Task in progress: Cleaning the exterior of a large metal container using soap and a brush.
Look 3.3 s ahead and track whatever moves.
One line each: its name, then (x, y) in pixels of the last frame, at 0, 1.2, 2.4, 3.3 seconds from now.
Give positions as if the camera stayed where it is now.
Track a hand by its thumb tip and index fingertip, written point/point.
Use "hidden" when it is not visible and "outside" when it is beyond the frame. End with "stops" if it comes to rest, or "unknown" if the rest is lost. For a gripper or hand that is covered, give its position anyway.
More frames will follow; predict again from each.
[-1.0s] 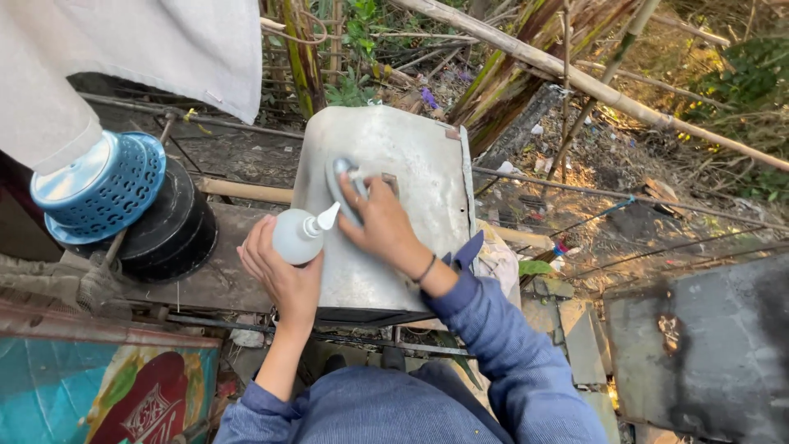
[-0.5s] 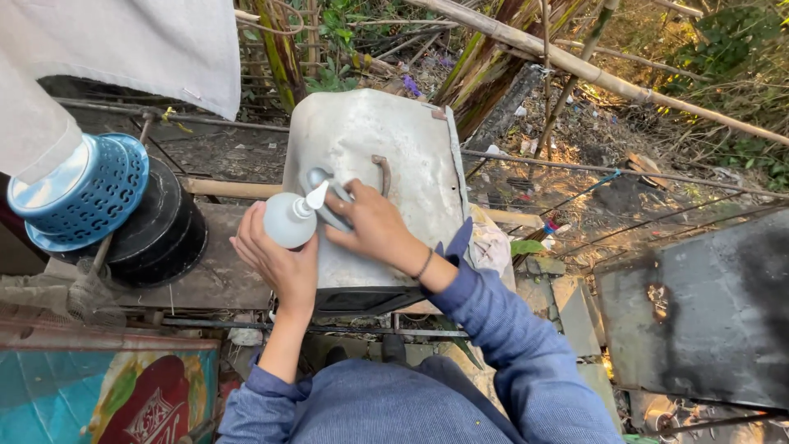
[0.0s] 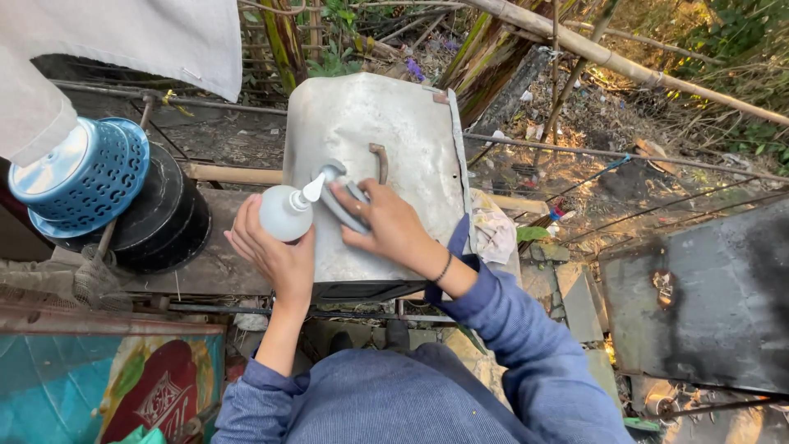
white plastic soap bottle: (285, 212) (280, 216) (301, 216) (325, 215)
grey scrub brush: (344, 197) (366, 250) (430, 227) (439, 201)
left hand: (309, 218)/(257, 198) (309, 216)/(250, 206) (322, 222)/(274, 205) (356, 228)/(345, 189)
right hand: (345, 233)/(332, 186) (387, 287)/(354, 241) (438, 262)/(425, 218) (443, 231)/(435, 191)

